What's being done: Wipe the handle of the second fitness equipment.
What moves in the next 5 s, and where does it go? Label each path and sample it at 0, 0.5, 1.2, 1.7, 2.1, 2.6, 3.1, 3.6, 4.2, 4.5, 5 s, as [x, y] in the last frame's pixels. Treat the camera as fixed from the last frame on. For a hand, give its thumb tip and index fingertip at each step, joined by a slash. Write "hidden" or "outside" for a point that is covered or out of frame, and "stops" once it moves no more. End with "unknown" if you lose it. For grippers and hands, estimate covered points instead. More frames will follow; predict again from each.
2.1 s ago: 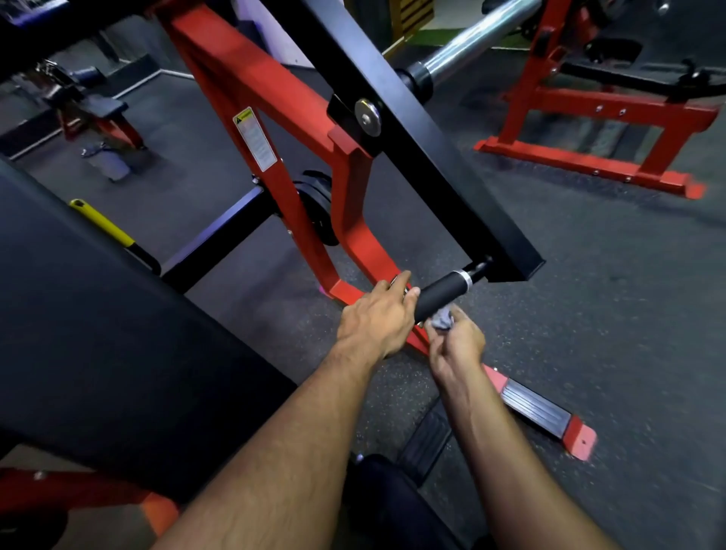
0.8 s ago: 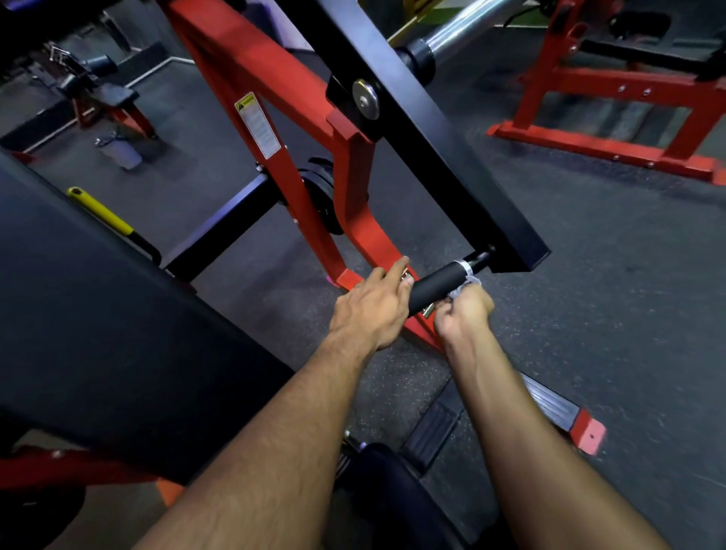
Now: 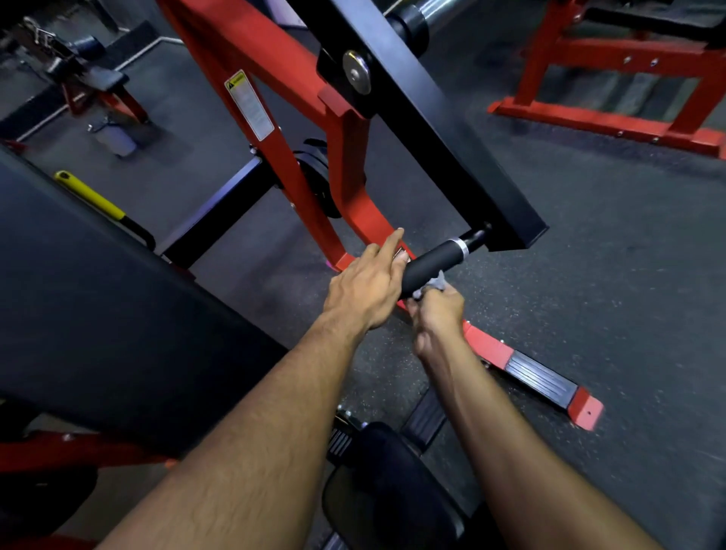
small crumpled grey-white wipe: [432, 285] [425, 290] [415, 297] [453, 278] hidden hidden hidden hidden outside outside outside
left hand: [402, 252]/[400, 227] [401, 252]/[399, 223] [396, 250]/[390, 223] [393, 249]/[386, 223] [385, 254]/[381, 269] [327, 287]/[346, 278] [305, 306]/[308, 299] [282, 351]/[282, 337] outside outside outside
right hand: [419, 292]/[419, 280] [361, 326]/[360, 307] [404, 305]/[412, 295] [458, 282]/[452, 271] [446, 248]/[453, 248] [361, 287]/[341, 286] [321, 313]/[355, 328] [342, 284]/[346, 298] outside outside outside

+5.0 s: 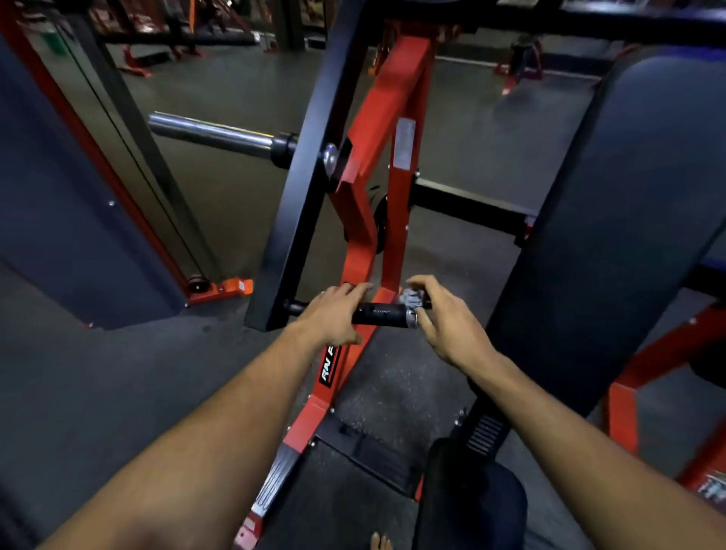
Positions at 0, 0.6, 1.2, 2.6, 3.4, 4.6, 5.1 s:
small crumpled grey-white wipe: [412, 299] [385, 307] [394, 312] [390, 311] [393, 300] [411, 306] [405, 331]
left hand: [358, 343]/[365, 286] [355, 321]/[347, 313] [354, 329]/[345, 315] [327, 342]/[320, 289] [341, 338]/[330, 302] [359, 334]/[351, 310] [352, 332]/[350, 314]
right hand: [418, 309]/[410, 286] [390, 308]/[388, 306] [410, 318]/[395, 314] [396, 305]/[389, 309] [397, 301]/[389, 303] [412, 319]/[403, 309] [413, 327]/[406, 317]

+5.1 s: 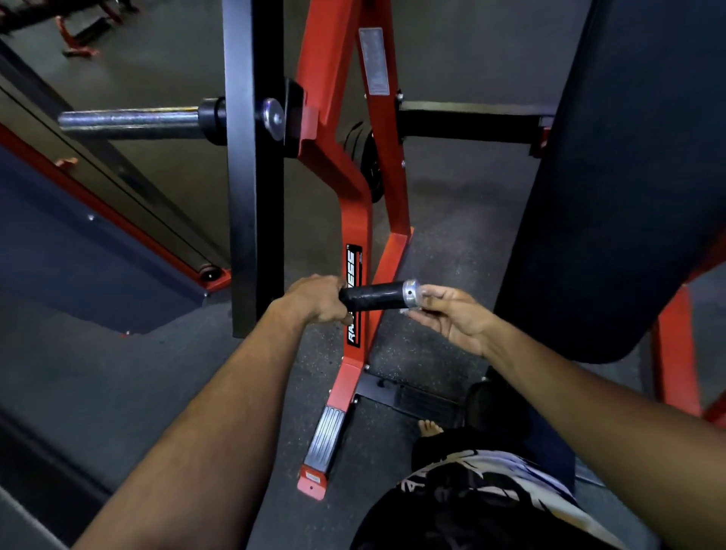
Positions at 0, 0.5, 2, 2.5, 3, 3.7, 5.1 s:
small crumpled grey-white wipe: [408, 310] [396, 313] [396, 312] [401, 320] [373, 291] [369, 285] [373, 291]
right hand: [417, 303]/[407, 294] [398, 313]/[393, 304] [433, 312]/[401, 283] [401, 330]/[417, 315] [389, 298]/[381, 278] [376, 312]/[384, 274] [364, 291]/[386, 292]

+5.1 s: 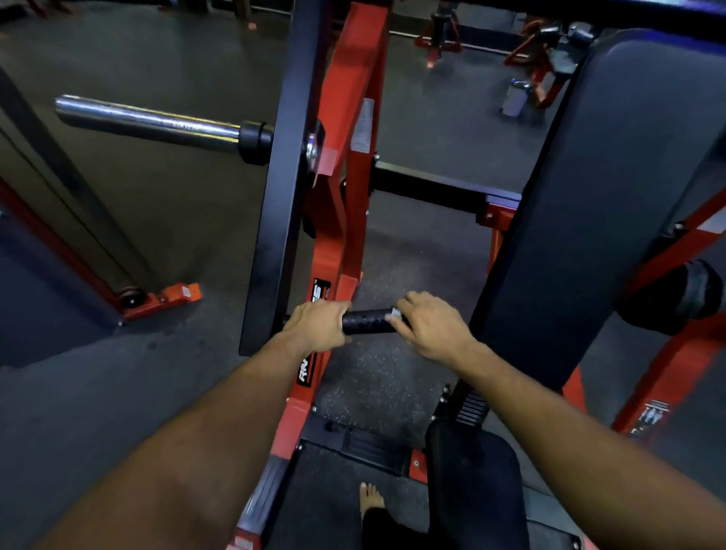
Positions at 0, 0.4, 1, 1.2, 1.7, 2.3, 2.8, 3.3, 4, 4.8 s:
small crumpled grey-white wipe: [395, 314] [401, 320] [411, 330] [410, 325] [424, 332] [399, 319] [390, 317] [327, 320] [332, 324] [380, 302]
left hand: [350, 338]/[345, 319] [349, 338]/[343, 326] [343, 335]/[339, 324] [344, 332]/[342, 320] [348, 335]/[339, 323] [343, 334]/[338, 321] [341, 350]/[320, 302] [323, 355]/[303, 300] [340, 357]/[303, 311] [333, 364]/[310, 314]
right hand: [390, 313]/[403, 317] [436, 330]/[404, 325] [422, 329]/[409, 330] [435, 328]/[409, 328] [429, 329]/[431, 330] [415, 315]/[401, 319] [401, 306]/[393, 314] [337, 315]/[326, 322] [337, 316]/[332, 325] [378, 308]/[375, 308]

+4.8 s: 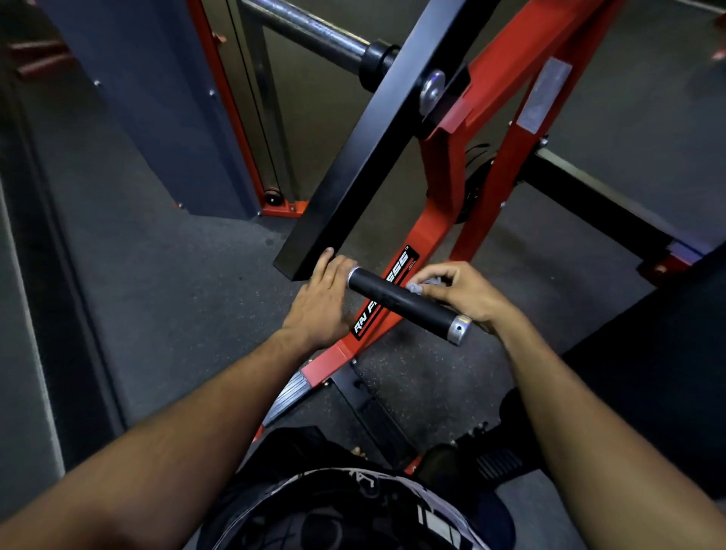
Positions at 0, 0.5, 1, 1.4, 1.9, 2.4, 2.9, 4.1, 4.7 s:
small crumpled grey-white wipe: [420, 286] [374, 272] [393, 310] [409, 343] [365, 278] [382, 306] hidden [471, 320] [450, 310]
left hand: [349, 321]/[350, 262] [349, 322]/[354, 261] [344, 320]/[349, 260] [349, 317]/[349, 259] [341, 306]/[349, 258] [339, 302]/[350, 257] [340, 302]/[347, 257] [394, 272]/[397, 283] [374, 288]/[394, 285]
right hand: [414, 291]/[410, 289] [374, 282]/[368, 276] [424, 325]/[417, 311] [412, 349]/[409, 337] [382, 280]/[371, 273] [382, 303]/[387, 307] [371, 309]/[365, 313] [469, 325]/[477, 319] [447, 321]/[457, 315]

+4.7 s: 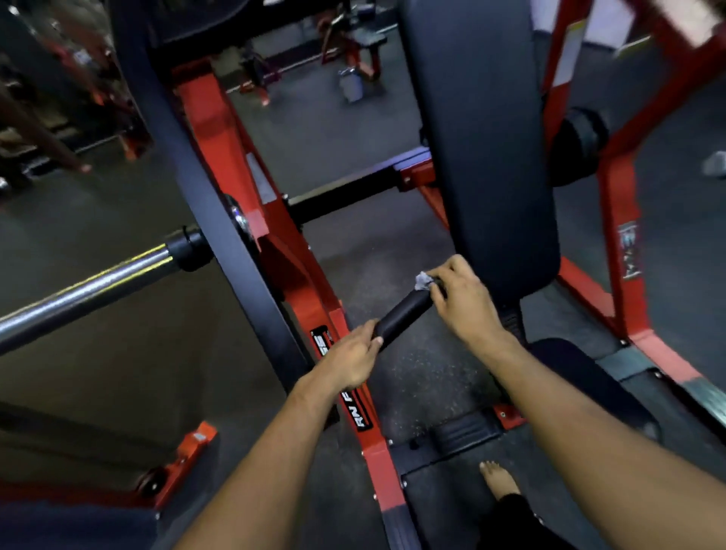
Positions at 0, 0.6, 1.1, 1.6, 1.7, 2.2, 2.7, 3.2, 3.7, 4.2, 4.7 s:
small crumpled grey-white wipe: [424, 280] [409, 295] [370, 351] [405, 307] [403, 314] [381, 338] [429, 288] [369, 349] [423, 279] [368, 347] [438, 290]
left hand: [379, 338]/[379, 323] [353, 380]/[365, 341] [353, 382]/[369, 332] [358, 379]/[375, 313] [358, 379]/[375, 317] [354, 374]/[373, 326] [358, 376]/[373, 316] [358, 373]/[374, 324] [357, 376]/[373, 317] [357, 375]/[375, 333] [386, 357]/[383, 327]
right hand: [432, 285]/[429, 278] [413, 306]/[417, 296] [363, 361]/[363, 355] [409, 309]/[416, 301] [409, 321]/[412, 317] [377, 343]/[378, 346] [428, 299]/[428, 289] [365, 356]/[363, 350] [417, 276]/[423, 278] [366, 359]/[366, 342] [442, 300]/[440, 289]

